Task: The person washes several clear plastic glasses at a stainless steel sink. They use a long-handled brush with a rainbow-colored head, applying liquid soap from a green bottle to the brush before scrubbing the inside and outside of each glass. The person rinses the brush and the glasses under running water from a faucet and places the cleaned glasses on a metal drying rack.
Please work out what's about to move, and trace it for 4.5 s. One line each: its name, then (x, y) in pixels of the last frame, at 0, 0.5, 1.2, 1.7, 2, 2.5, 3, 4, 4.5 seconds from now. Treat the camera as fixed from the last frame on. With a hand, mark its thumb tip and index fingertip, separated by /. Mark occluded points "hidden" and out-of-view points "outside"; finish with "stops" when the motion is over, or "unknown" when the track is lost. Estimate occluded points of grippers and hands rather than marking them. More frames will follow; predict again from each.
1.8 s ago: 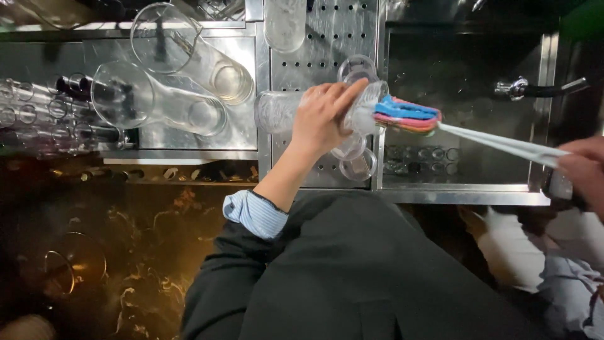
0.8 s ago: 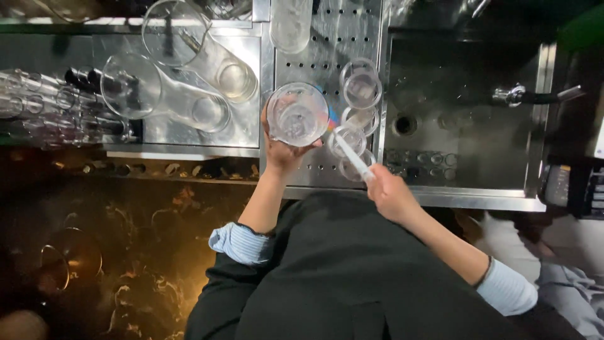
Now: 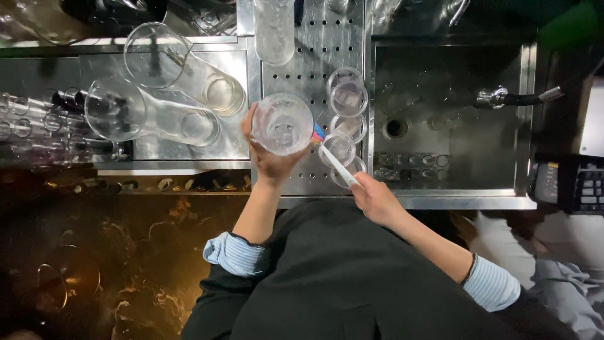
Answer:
long-handled rainbow sponge brush: (325, 149) (331, 135) (327, 149) (336, 145) (330, 143) (327, 143) (338, 145) (339, 150) (321, 149)
tall clear plastic carafe: (282, 127) (284, 126) (287, 134) (290, 138) (289, 136) (289, 146) (300, 148) (305, 138) (275, 151)
left hand: (313, 138)/(252, 106) (309, 142)/(266, 104) (306, 165)/(257, 92) (319, 147)/(251, 118) (310, 149)/(278, 126) (302, 149)/(280, 130) (297, 132)/(288, 137) (314, 146)/(289, 127) (291, 159)/(262, 126)
right hand: (354, 187)/(351, 192) (364, 182)/(359, 192) (356, 194)/(351, 195) (367, 180)/(356, 178) (361, 174)/(352, 171) (363, 175)/(350, 173) (368, 176)/(359, 171) (359, 183)/(351, 179) (343, 178)/(333, 175)

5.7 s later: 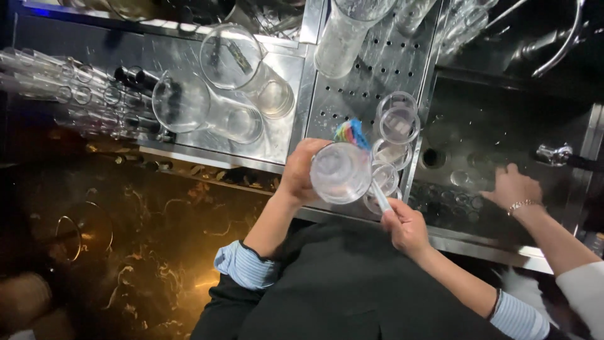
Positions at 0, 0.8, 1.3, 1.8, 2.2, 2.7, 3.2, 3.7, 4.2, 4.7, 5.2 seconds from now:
long-handled rainbow sponge brush: (372, 178) (367, 185) (369, 178) (374, 178) (372, 180) (372, 177) (367, 179) (369, 176) (413, 151) (467, 133) (434, 127)
tall clear plastic carafe: (338, 172) (337, 172) (337, 174) (349, 168) (341, 175) (343, 167) (334, 175) (332, 169) (349, 97) (380, 47) (404, 26)
left hand: (343, 182)/(325, 146) (347, 205)/(324, 139) (344, 181)/(325, 151) (361, 191)/(325, 156) (348, 175)/(333, 155) (359, 184)/(330, 141) (361, 193)/(345, 135) (366, 175)/(339, 136) (368, 127)/(339, 111) (373, 84)/(340, 56) (401, 65)/(392, 59)
right hand: (385, 211)/(377, 204) (380, 210)/(373, 202) (383, 210)/(375, 201) (387, 213)/(382, 204) (389, 216)/(383, 208) (391, 216)/(385, 214) (387, 220)/(381, 211) (385, 212)/(377, 210) (424, 197)/(416, 196) (456, 177)/(444, 187) (435, 177)/(429, 171)

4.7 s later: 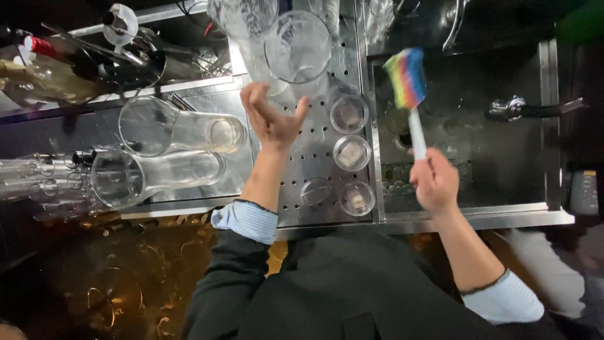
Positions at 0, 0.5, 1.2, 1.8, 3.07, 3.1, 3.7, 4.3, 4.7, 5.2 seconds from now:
long-handled rainbow sponge brush: (413, 112) (388, 113) (392, 114) (357, 148) (446, 177) (440, 177) (339, 178) (328, 169) (333, 161) (315, 174)
tall clear plastic carafe: (301, 59) (308, 36) (317, 46) stops
tall clear plastic carafe: (162, 173) (162, 173) (162, 173) (162, 173) (344, 133) (343, 135) (310, 172) (306, 173) (308, 165) (308, 172)
left hand: (308, 93)/(266, 79) (320, 72)/(308, 71) (325, 77)/(313, 51) (202, 168)/(155, 192) (382, 137)/(418, 130) (381, 137)/(417, 132) (332, 171)/(351, 164) (327, 170)/(332, 162) (308, 161)/(317, 153) (283, 159)/(282, 148)
right hand: (416, 158)/(409, 171) (403, 161)/(396, 156) (404, 161)/(399, 157) (378, 186)/(375, 181) (503, 211)/(488, 201) (499, 210)/(483, 200) (376, 194)/(369, 184) (357, 182)/(354, 172) (368, 169)/(360, 158) (352, 188)/(342, 176)

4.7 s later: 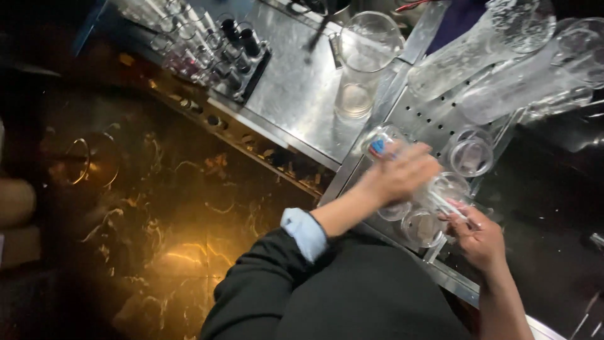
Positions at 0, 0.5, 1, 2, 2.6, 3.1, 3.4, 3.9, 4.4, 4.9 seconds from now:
long-handled rainbow sponge brush: (422, 186) (409, 186) (407, 189) (396, 189) (426, 207) (478, 234) (487, 241) (470, 263) (463, 227) (454, 181)
tall clear plastic carafe: (413, 175) (407, 181) (408, 181) (419, 189) (413, 184) (420, 173) (426, 179) (432, 177) (427, 186) (408, 154)
left hand: (421, 171)/(437, 171) (396, 155)/(406, 146) (423, 195)/(442, 189) (450, 210)/(459, 211) (448, 202)/(458, 202) (447, 190)/(463, 186) (443, 195)/(461, 194) (455, 192)/(469, 188) (443, 197)/(463, 195) (421, 184)/(395, 136)
right hand: (453, 215)/(448, 200) (436, 220)/(433, 204) (429, 221)/(431, 209) (433, 229)/(427, 230) (456, 244)/(446, 239) (532, 298)/(517, 291) (547, 311)/(539, 302) (547, 325)/(537, 324) unknown

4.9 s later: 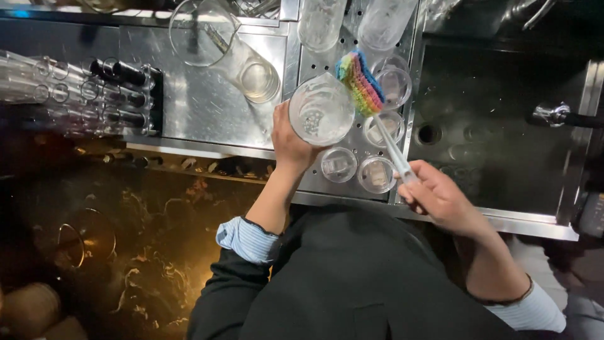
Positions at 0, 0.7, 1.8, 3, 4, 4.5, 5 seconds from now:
long-handled rainbow sponge brush: (377, 119) (363, 127) (365, 130) (366, 137) (370, 135) stops
tall clear plastic carafe: (318, 115) (312, 101) (323, 109) (326, 114) (335, 112) (333, 118) (330, 114)
left hand: (342, 138)/(299, 103) (345, 131)/(280, 76) (357, 121)/(295, 93) (338, 153)/(312, 84) (353, 141)/(304, 81) (355, 143)/(309, 96) (343, 148)/(330, 89)
right hand: (408, 184)/(396, 176) (380, 190)/(372, 196) (377, 187)/(375, 198) (394, 175)/(394, 187) (391, 182)/(384, 188) (391, 182)/(385, 192) (388, 184)/(386, 197)

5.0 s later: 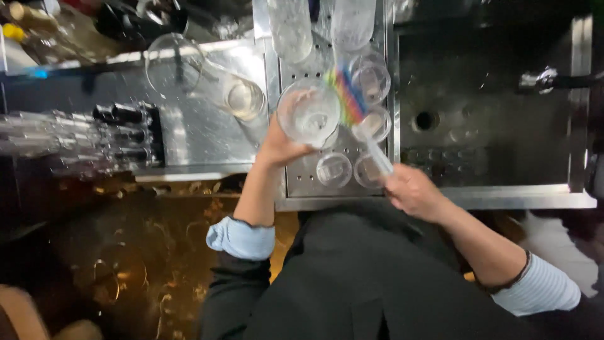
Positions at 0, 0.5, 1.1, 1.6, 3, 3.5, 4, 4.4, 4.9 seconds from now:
long-handled rainbow sponge brush: (361, 128) (361, 139) (358, 123) (355, 137) (354, 120) (358, 117) (353, 123) stops
tall clear plastic carafe: (312, 116) (321, 117) (312, 116) (313, 107) (313, 118) (315, 103) (315, 107) stops
left hand: (330, 147)/(309, 92) (344, 136)/(315, 109) (339, 143)/(303, 99) (324, 140)/(279, 80) (341, 135)/(297, 105) (323, 117)/(302, 88) (341, 121)/(281, 106) (343, 116)/(290, 102) (344, 125)/(285, 106)
right hand: (384, 175)/(384, 189) (377, 182)/(382, 187) (380, 176)/(378, 186) (378, 178)/(374, 188) (378, 170)/(374, 178) (381, 166)/(375, 170) (375, 169)/(370, 166) (372, 169)/(366, 168) (368, 169)/(365, 179)

